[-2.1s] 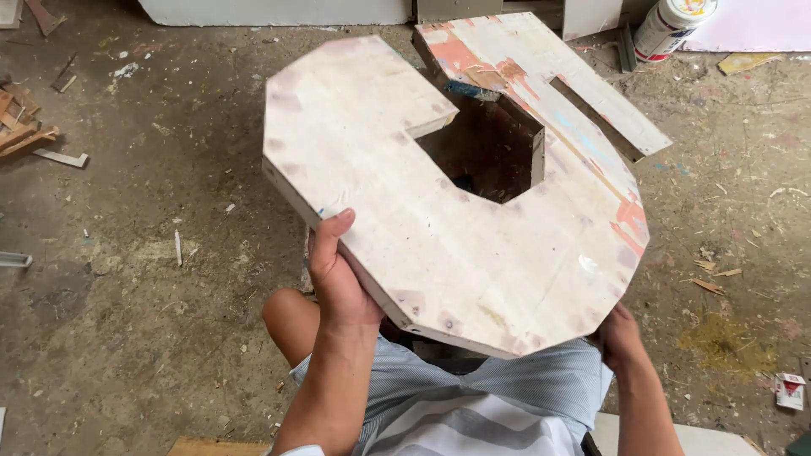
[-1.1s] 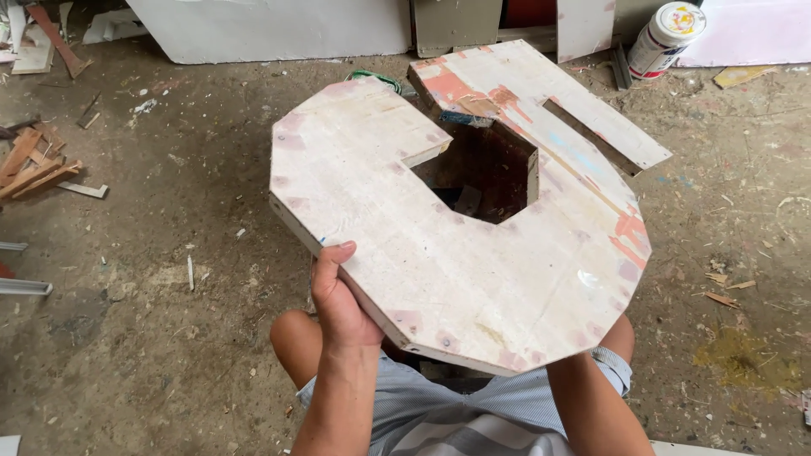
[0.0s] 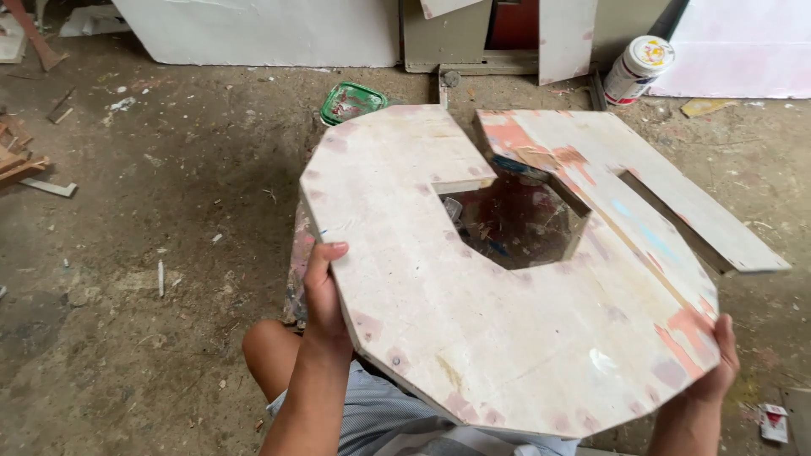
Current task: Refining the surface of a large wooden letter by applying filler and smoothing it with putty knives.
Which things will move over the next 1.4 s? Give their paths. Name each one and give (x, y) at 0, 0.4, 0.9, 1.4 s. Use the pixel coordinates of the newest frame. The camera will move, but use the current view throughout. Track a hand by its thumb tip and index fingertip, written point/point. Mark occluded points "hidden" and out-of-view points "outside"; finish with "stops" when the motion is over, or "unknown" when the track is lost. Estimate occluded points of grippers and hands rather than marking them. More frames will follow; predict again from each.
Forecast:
large white wooden letter: (602, 260) (678, 297) (664, 282) (639, 248)
left hand: (343, 246)/(359, 217) (432, 185)/(457, 170) (399, 174)/(452, 174) (553, 323)/(539, 304)
right hand: (728, 315)/(675, 290) (801, 391)/(762, 362) (765, 370)/(737, 334) (678, 311)/(684, 298)

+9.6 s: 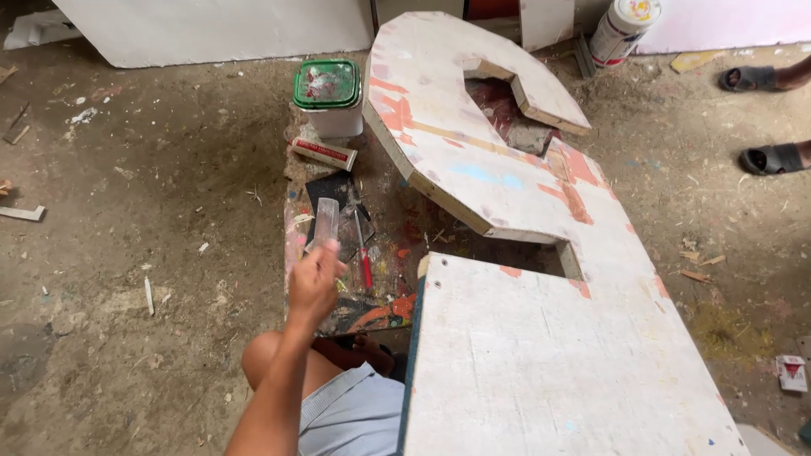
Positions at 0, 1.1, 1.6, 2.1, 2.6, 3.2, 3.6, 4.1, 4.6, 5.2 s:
large white wooden letter: hidden (527, 219) (527, 223) (530, 223) (513, 226) (532, 225) (537, 211) (511, 200) (500, 190) (496, 185)
red-handled screwdriver: (362, 251) (362, 251) (362, 251) (362, 251) (362, 251) (362, 251) (362, 251) (362, 251) (336, 220) (332, 209)
wide stained metal scraper: hidden hidden hidden hidden hidden hidden hidden (355, 229) (350, 215) (346, 210)
left hand: (337, 252)/(344, 280) (345, 288)/(353, 276) (344, 424)/(372, 391) outside/(371, 437) outside/(377, 420) (427, 434)/(383, 401) (397, 352)/(386, 335) (348, 257)/(331, 251) (345, 235)/(333, 208) (339, 238)/(319, 197)

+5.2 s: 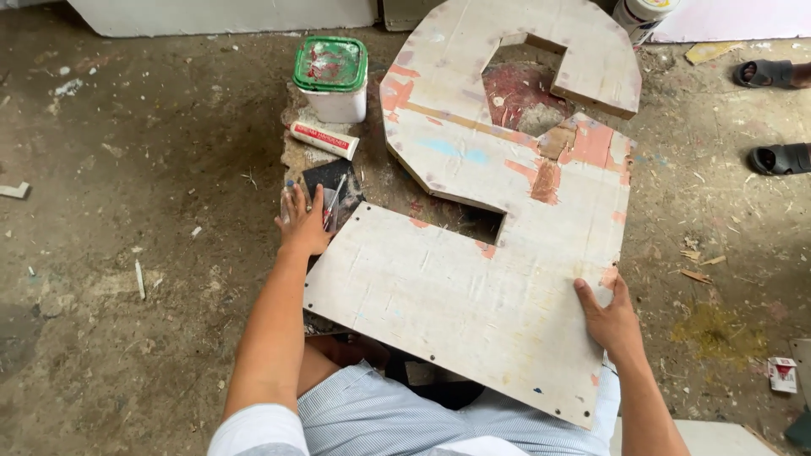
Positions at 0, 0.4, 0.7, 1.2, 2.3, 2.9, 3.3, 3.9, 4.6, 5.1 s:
large white wooden letter: (507, 184) (522, 180) (509, 186) (493, 179) (487, 176) (482, 178) stops
long narrow putty knife blade: (324, 203) (322, 202) (313, 195) (294, 177) (282, 161) (271, 168) (250, 155) (338, 228) (456, 292) (470, 287)
red-handled screwdriver: (333, 203) (334, 201) (322, 194) (305, 177) (298, 166) (280, 145) (258, 123) (339, 198) (451, 258) (411, 235)
black square scraper sheets: (329, 180) (328, 180) (317, 173) (303, 157) (299, 148) (285, 142) (261, 102) (354, 169) (460, 235) (480, 230)
wide stained metal scraper: (347, 203) (349, 206) (338, 204) (320, 187) (315, 176) (299, 170) (279, 149) (367, 215) (487, 271) (505, 269)
left hand: (339, 231)/(318, 187) (335, 240)/(318, 186) (341, 227)/(309, 181) (322, 207)/(301, 165) (306, 186)/(287, 152) (285, 168)/(276, 131) (265, 148)/(253, 112) (357, 224)/(336, 185) (464, 276)/(449, 247) (414, 247)/(408, 229)
right hand: (581, 277)/(618, 279) (609, 265)/(647, 267) (584, 275)/(626, 277) (553, 272)/(581, 282) (541, 305)/(567, 300) (542, 304)/(557, 299) (525, 306)/(545, 297) (543, 324)/(544, 328) (471, 290)/(475, 290) (494, 279)/(490, 283)

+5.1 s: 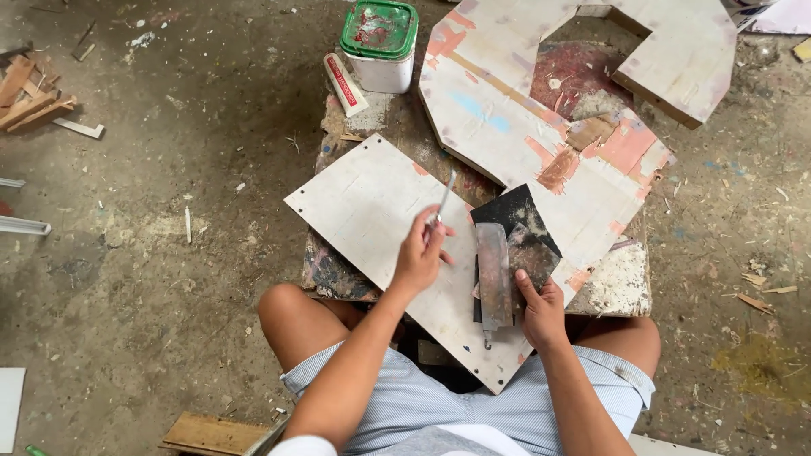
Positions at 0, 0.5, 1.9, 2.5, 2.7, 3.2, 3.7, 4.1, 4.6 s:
long narrow putty knife blade: (493, 275) (492, 276) (467, 119) stops
red-handled screwdriver: (438, 213) (356, 139) (359, 146) (357, 151) (359, 156) (304, 156) (353, 121) (384, 113) (379, 101)
black square scraper sheets: (513, 218) (509, 219) (506, 84) (510, 92) stops
wide stained metal scraper: (533, 262) (531, 263) (523, 120) (548, 241) (537, 248) (524, 250) (515, 250) stops
left hand: (441, 226)/(437, 207) (362, 153)/(354, 156) (383, 183)/(378, 174) (384, 183)/(379, 173) (385, 185)/(379, 176) (331, 183)/(321, 168) (355, 145)/(356, 129) (375, 121)/(371, 123) (376, 61)/(383, 49)
right hand: (521, 270)/(515, 274) (523, 272)/(518, 277) (538, 111)/(534, 122) (567, 208)/(558, 227) (550, 219)/(547, 236) (535, 226)/(539, 239) (523, 225)/(534, 233) stops

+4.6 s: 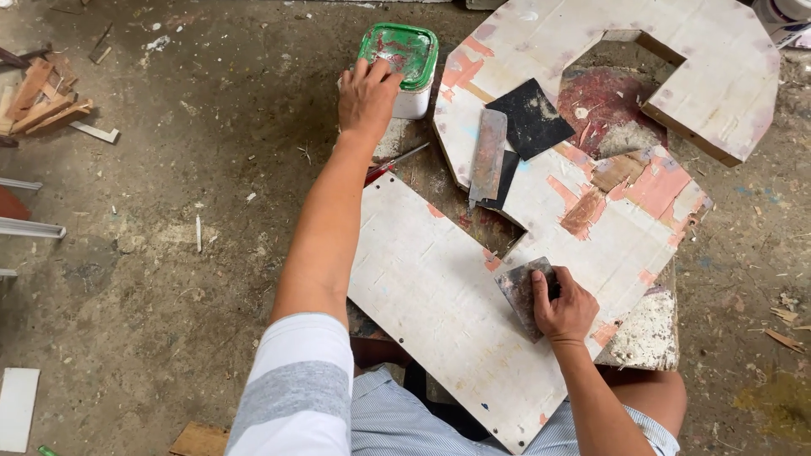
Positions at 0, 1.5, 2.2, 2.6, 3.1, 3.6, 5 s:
long narrow putty knife blade: (488, 155) (488, 155) (488, 155) (488, 155) (488, 155) (488, 155) (473, 213)
green plastic lid: (399, 54) (443, 49) (477, 124) stops
white plastic filler tub: (408, 98) (408, 98) (408, 98) (396, 74) (397, 68) (396, 109) (396, 109)
left hand: (390, 90)/(398, 78) (411, 96)/(433, 78) (478, 184)/(462, 176) (421, 120)/(367, 106) (433, 103)/(362, 96) (437, 159)/(384, 133) (464, 252)/(439, 220)

